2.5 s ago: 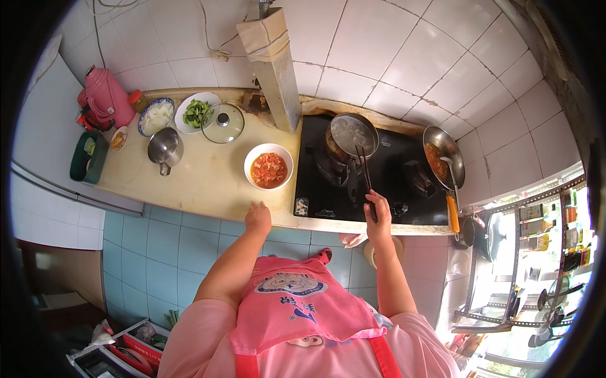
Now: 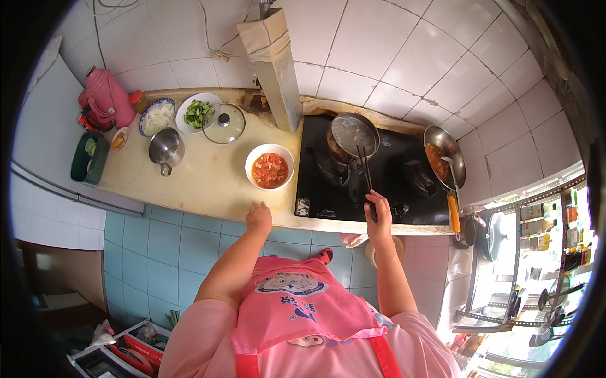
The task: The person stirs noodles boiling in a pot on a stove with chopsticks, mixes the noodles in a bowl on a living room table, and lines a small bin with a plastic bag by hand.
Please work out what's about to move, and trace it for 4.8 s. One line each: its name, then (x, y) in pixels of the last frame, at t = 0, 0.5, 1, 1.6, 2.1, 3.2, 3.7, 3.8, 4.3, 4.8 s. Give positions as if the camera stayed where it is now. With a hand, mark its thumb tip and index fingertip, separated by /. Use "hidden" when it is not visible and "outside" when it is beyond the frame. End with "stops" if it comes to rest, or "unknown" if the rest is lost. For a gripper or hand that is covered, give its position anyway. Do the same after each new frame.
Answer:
pair of dark chopsticks: (367, 182) (368, 182) hidden hidden hidden (361, 161) (364, 160) (366, 159) (365, 151) (384, 142)

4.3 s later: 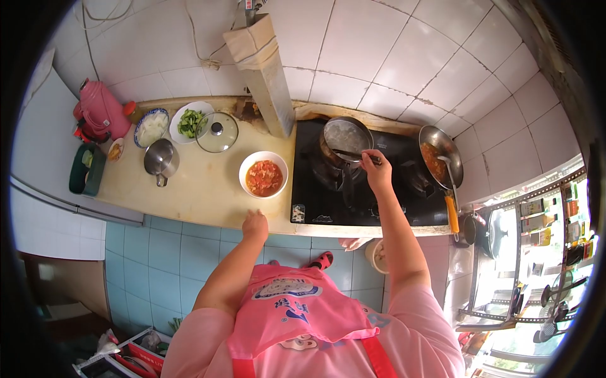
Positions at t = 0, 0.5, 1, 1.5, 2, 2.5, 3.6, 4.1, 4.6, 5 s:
pair of dark chopsticks: (358, 156) (376, 145) (366, 156) (357, 154) (376, 145) (372, 134) (370, 147) (371, 130) (374, 150) (368, 150)
right hand: (364, 154)/(364, 154) (385, 150)/(385, 149) (376, 153)/(373, 154) (369, 151)/(367, 151) (387, 144)/(386, 144) (383, 134)/(381, 134) (376, 135)/(377, 137) (382, 127)/(382, 129) (382, 144)/(381, 146) (385, 142)/(382, 144)

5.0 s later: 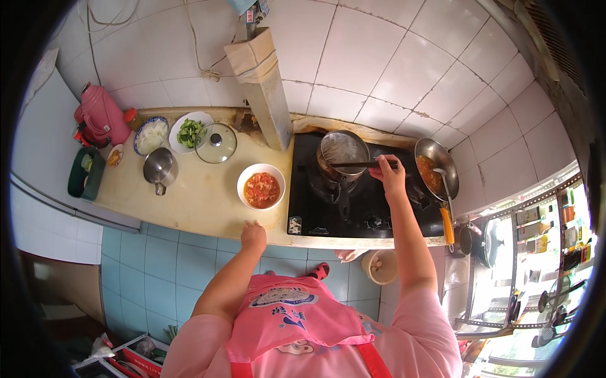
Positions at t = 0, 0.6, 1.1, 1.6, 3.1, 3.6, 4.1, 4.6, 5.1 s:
pair of dark chopsticks: (364, 164) (367, 164) (378, 152) (364, 160) (367, 166) (362, 164) (364, 148) (374, 175) (362, 195)
right hand: (380, 156)/(378, 159) (379, 159)/(378, 159) (389, 151)/(388, 150) (374, 157)/(372, 157) (380, 164)/(379, 165) (373, 161)/(372, 162) (374, 151)/(375, 149) (385, 186)/(385, 184) (364, 216)/(364, 210)

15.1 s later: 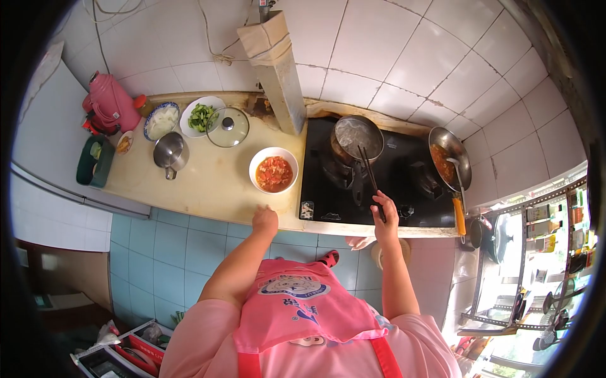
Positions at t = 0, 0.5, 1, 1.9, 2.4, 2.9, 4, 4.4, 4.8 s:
pair of dark chopsticks: (373, 181) (373, 183) (376, 181) (380, 178) (365, 156) (388, 152) (384, 136) (375, 144) (376, 149)

